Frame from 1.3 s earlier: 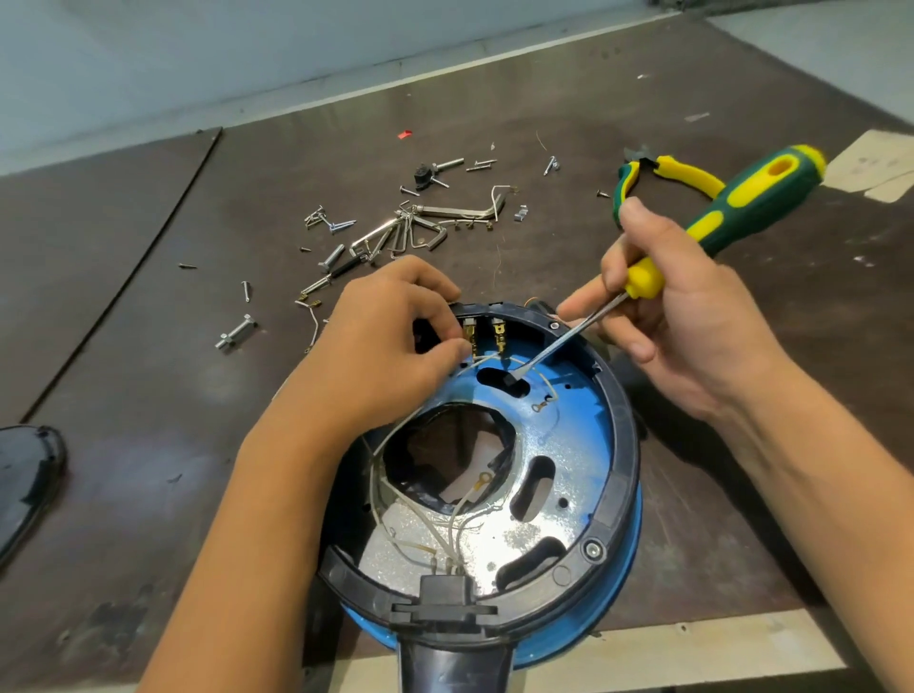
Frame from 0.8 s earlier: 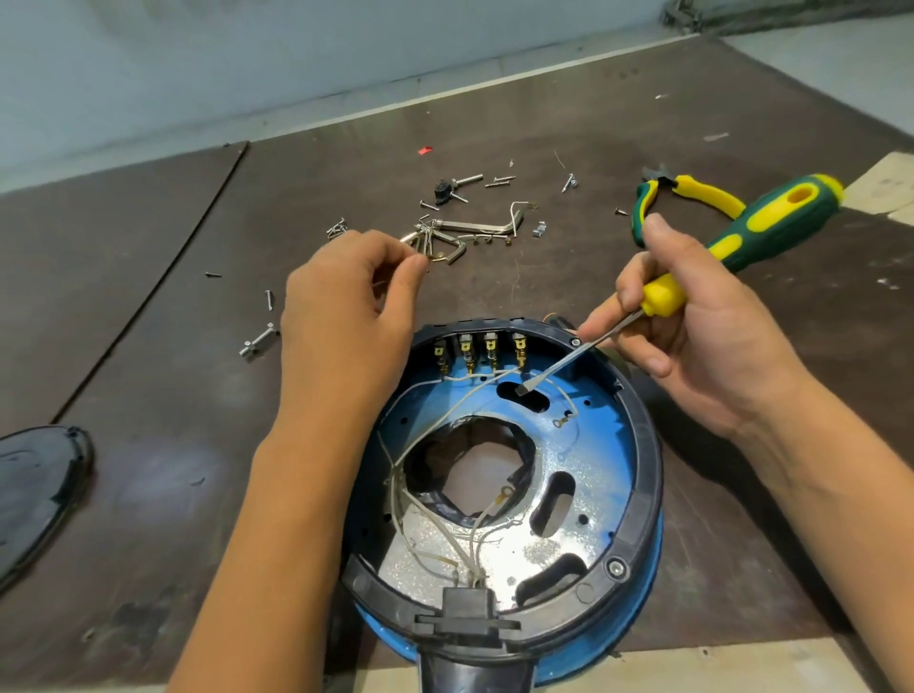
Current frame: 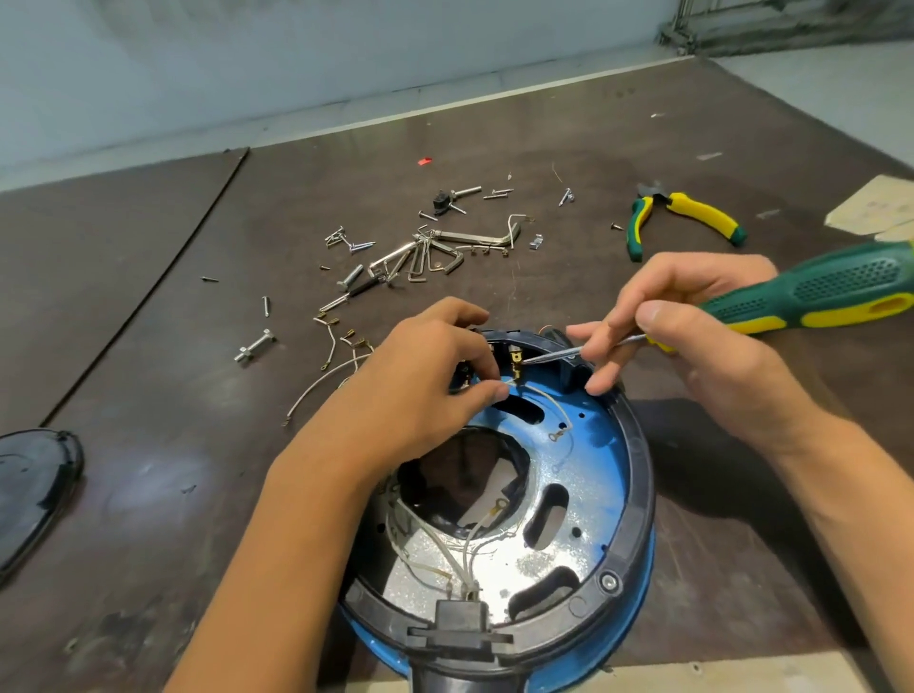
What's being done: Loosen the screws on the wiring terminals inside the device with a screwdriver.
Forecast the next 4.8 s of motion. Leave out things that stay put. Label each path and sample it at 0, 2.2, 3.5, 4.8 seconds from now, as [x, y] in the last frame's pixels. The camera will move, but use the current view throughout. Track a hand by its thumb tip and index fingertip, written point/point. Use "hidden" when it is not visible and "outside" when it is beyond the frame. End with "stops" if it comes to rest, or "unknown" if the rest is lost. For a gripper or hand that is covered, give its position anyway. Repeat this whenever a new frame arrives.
green and yellow screwdriver: [728, 314] [737, 358] [705, 287] [705, 291]
left hand: [507, 386]/[499, 386] [516, 405]/[506, 414] [517, 413]/[501, 423] [511, 412]/[501, 421]
right hand: [626, 308]/[612, 326] [604, 327]/[601, 390] [611, 252]/[605, 331] [617, 261]/[597, 335]

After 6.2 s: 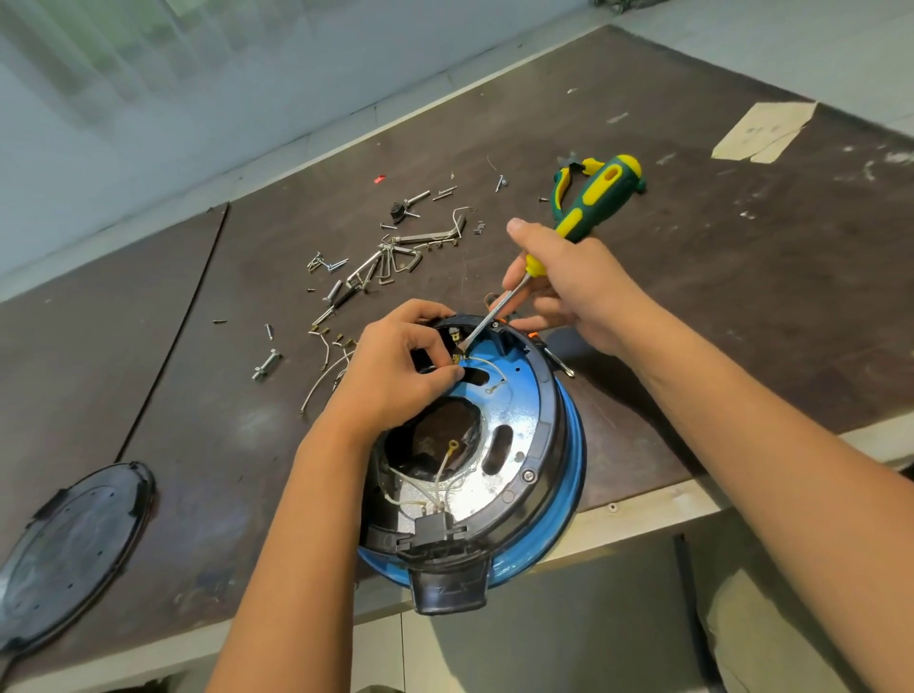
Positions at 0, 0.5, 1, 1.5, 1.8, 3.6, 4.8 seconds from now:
green and yellow screwdriver: [560, 240] [583, 221] [557, 245] [553, 251] [562, 262] [583, 322] [552, 277]
left hand: [455, 371]/[447, 376] [376, 284]/[378, 300] [356, 328]/[349, 328] [311, 329]/[311, 313] [439, 353]/[430, 353] [466, 352]/[464, 351] [469, 345]/[466, 348]
right hand: [505, 222]/[505, 281] [510, 204]/[515, 265] [481, 240]/[496, 293] [480, 250]/[495, 302] [490, 274]/[507, 311] [510, 341]/[506, 350] [488, 286]/[506, 323]

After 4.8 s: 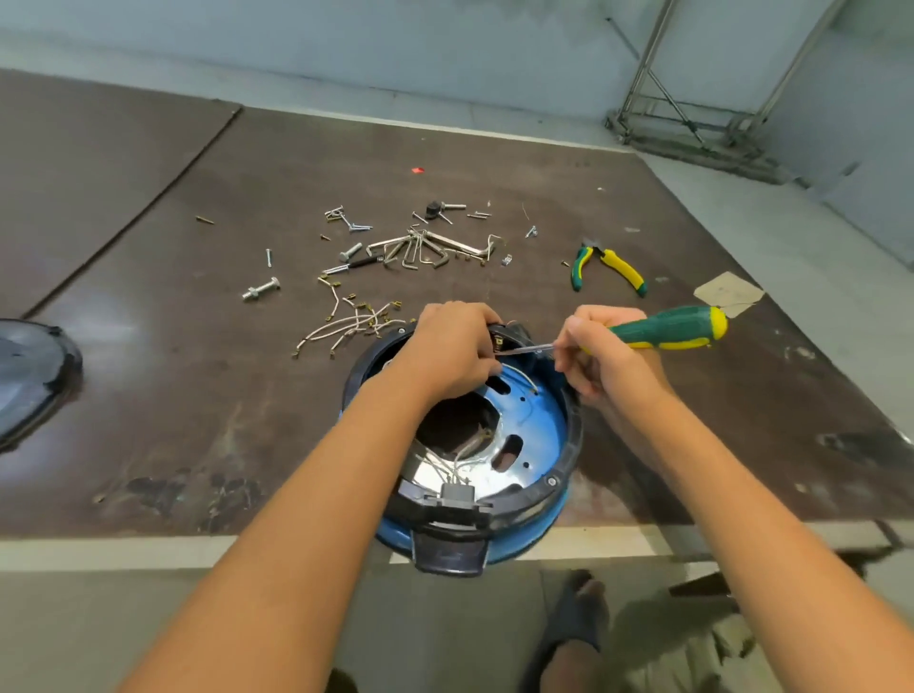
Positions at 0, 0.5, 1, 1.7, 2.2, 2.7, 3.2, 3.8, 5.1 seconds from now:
green and yellow screwdriver: [621, 336] [635, 343] [630, 354] [635, 350] [633, 344] [632, 359] [636, 343] stops
right hand: [564, 320]/[563, 355] [585, 322]/[581, 350] [582, 332]/[581, 359] [586, 331]/[579, 352] [583, 329]/[582, 348] [578, 335]/[576, 372] [581, 326]/[578, 359] [581, 322]/[582, 348] [580, 324]/[584, 357]

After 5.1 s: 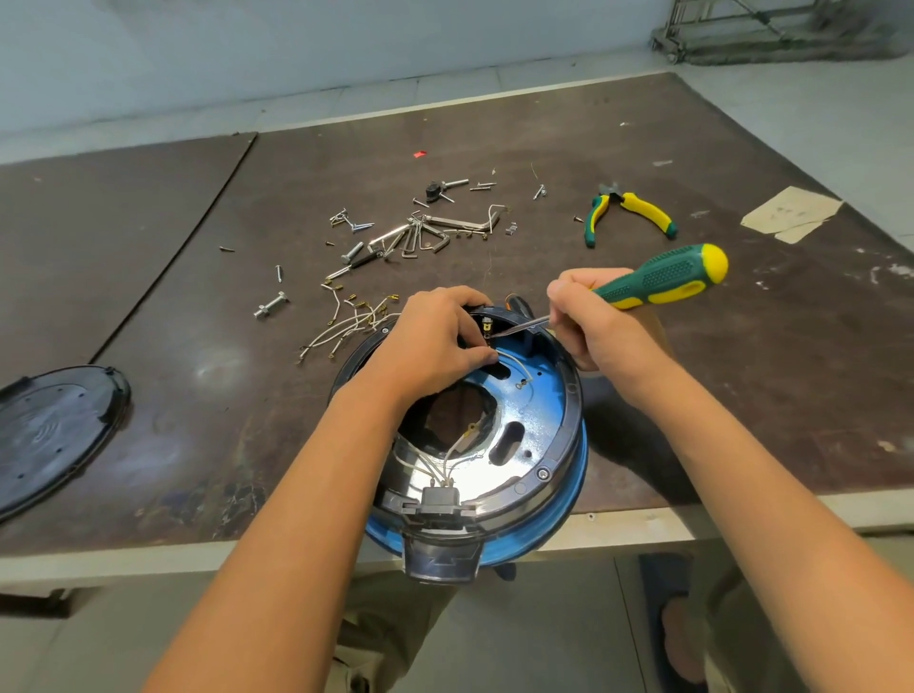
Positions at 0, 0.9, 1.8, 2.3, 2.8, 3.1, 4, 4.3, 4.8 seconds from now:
green and yellow screwdriver: [611, 296] [604, 261] [592, 245] [618, 316] [616, 318] [617, 295] [617, 302] [615, 283] [609, 261]
right hand: [552, 288]/[560, 324] [547, 275]/[558, 296] [535, 269]/[555, 286] [548, 308]/[580, 348] [548, 308]/[575, 349] [551, 292]/[576, 336] [545, 293]/[579, 343] [548, 278]/[571, 325] [544, 272]/[565, 296]

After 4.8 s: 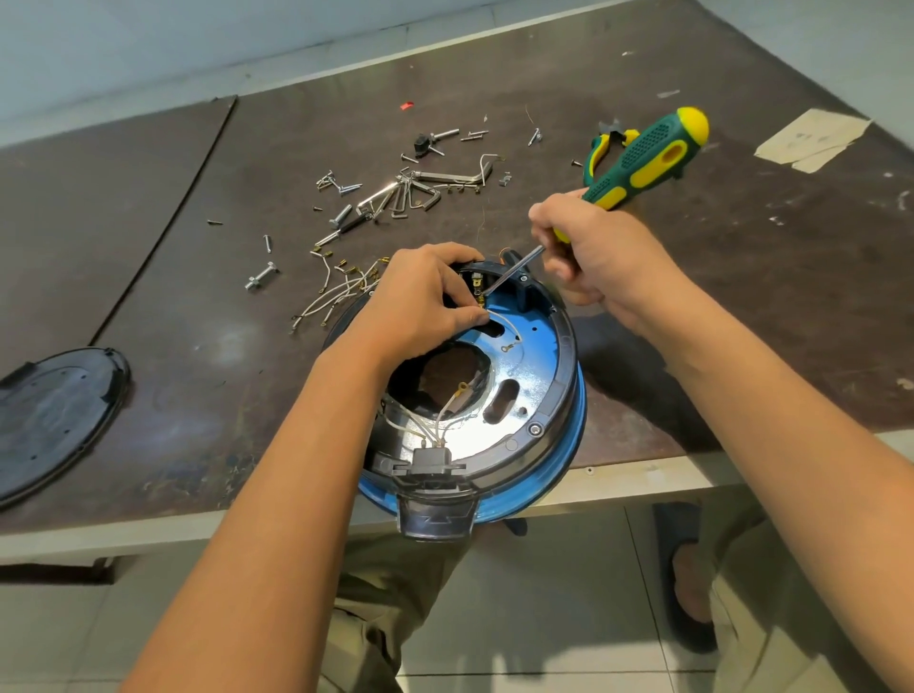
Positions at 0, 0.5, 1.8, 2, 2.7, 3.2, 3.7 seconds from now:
green and yellow screwdriver: [600, 200] [595, 203] [590, 225] [589, 227] [578, 243] [571, 236] [564, 230]
left hand: [481, 312]/[481, 308] [481, 315]/[483, 311] [473, 316]/[478, 323] [468, 317]/[477, 325] [435, 279]/[441, 312] [461, 318]/[455, 318] [464, 312]/[459, 317]
right hand: [531, 218]/[553, 242] [522, 216]/[554, 262] [517, 223]/[562, 285] [519, 228]/[559, 288] [506, 247]/[553, 299] unknown

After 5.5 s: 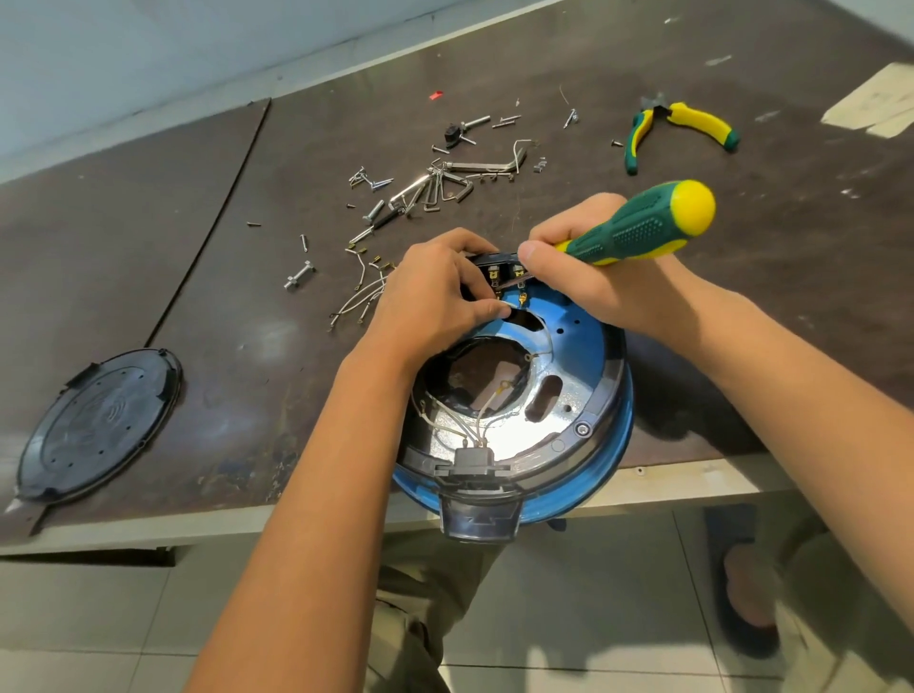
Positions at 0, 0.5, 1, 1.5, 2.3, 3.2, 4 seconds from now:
green and yellow screwdriver: [600, 246] [596, 218] [603, 199] [599, 229] [613, 196] [623, 185] [619, 190]
left hand: [507, 307]/[497, 306] [506, 305]/[494, 310] [501, 315]/[492, 318] stops
right hand: [514, 243]/[555, 285] [522, 225]/[566, 266] [530, 223]/[569, 259] [524, 231]/[572, 275] [540, 214]/[574, 252] [548, 209]/[572, 234] [542, 208]/[572, 241]

